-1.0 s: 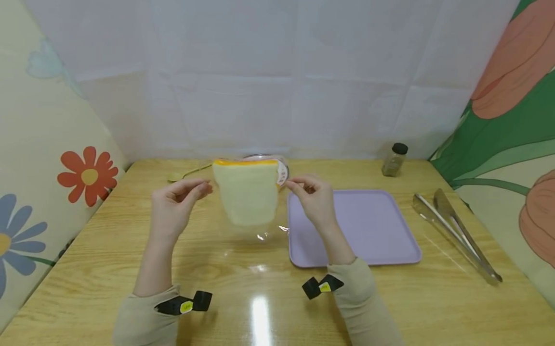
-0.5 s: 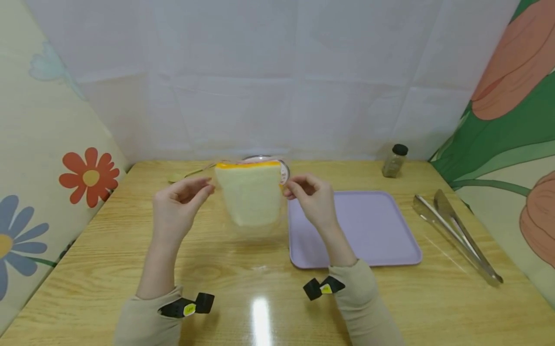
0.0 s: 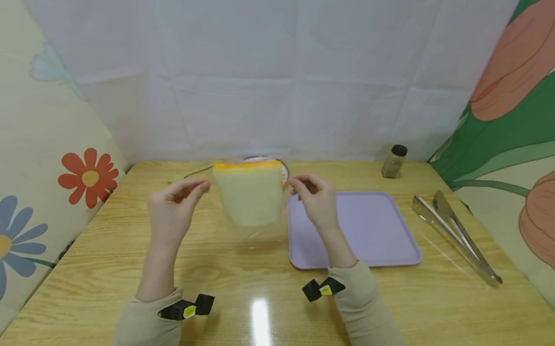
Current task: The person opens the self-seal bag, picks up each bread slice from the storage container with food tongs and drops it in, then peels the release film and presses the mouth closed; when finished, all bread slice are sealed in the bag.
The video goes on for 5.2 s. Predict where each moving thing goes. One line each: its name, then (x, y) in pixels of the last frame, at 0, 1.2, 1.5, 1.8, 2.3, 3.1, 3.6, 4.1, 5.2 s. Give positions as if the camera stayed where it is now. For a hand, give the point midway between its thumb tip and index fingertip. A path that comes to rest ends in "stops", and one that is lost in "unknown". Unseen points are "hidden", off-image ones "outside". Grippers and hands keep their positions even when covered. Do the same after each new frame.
clear self-seal bag with bread slices: (250, 197) (248, 199) (249, 210) (249, 208) (250, 214) stops
left hand: (191, 184) (190, 184) (196, 194) (196, 192) (194, 192) (196, 192) (190, 187) stops

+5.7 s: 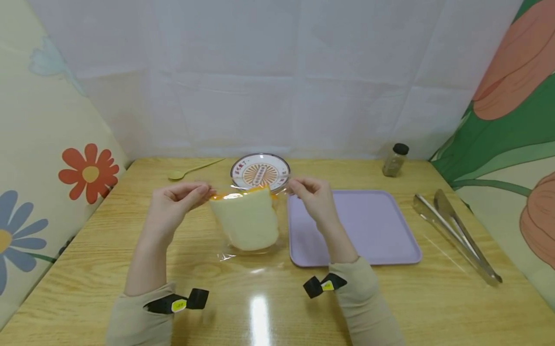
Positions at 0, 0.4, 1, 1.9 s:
right hand: (271, 183) (276, 171) (204, 188) (201, 186)

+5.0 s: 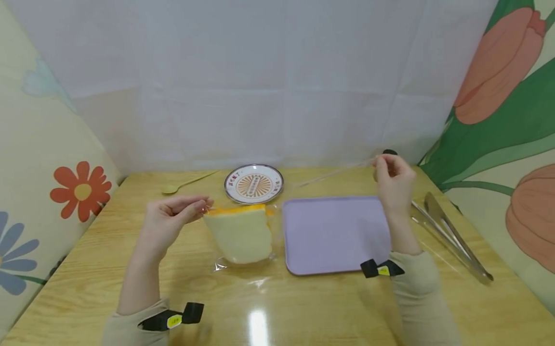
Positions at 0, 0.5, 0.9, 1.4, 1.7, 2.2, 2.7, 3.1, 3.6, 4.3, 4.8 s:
thin release film strip: (334, 173) hidden hidden hidden hidden hidden hidden (262, 199) (262, 199) (262, 320) (268, 299)
right hand: (358, 158) (355, 168) (253, 253) (206, 288) (206, 301) (200, 292) (222, 232) (258, 192) (263, 191) (249, 304) (282, 286)

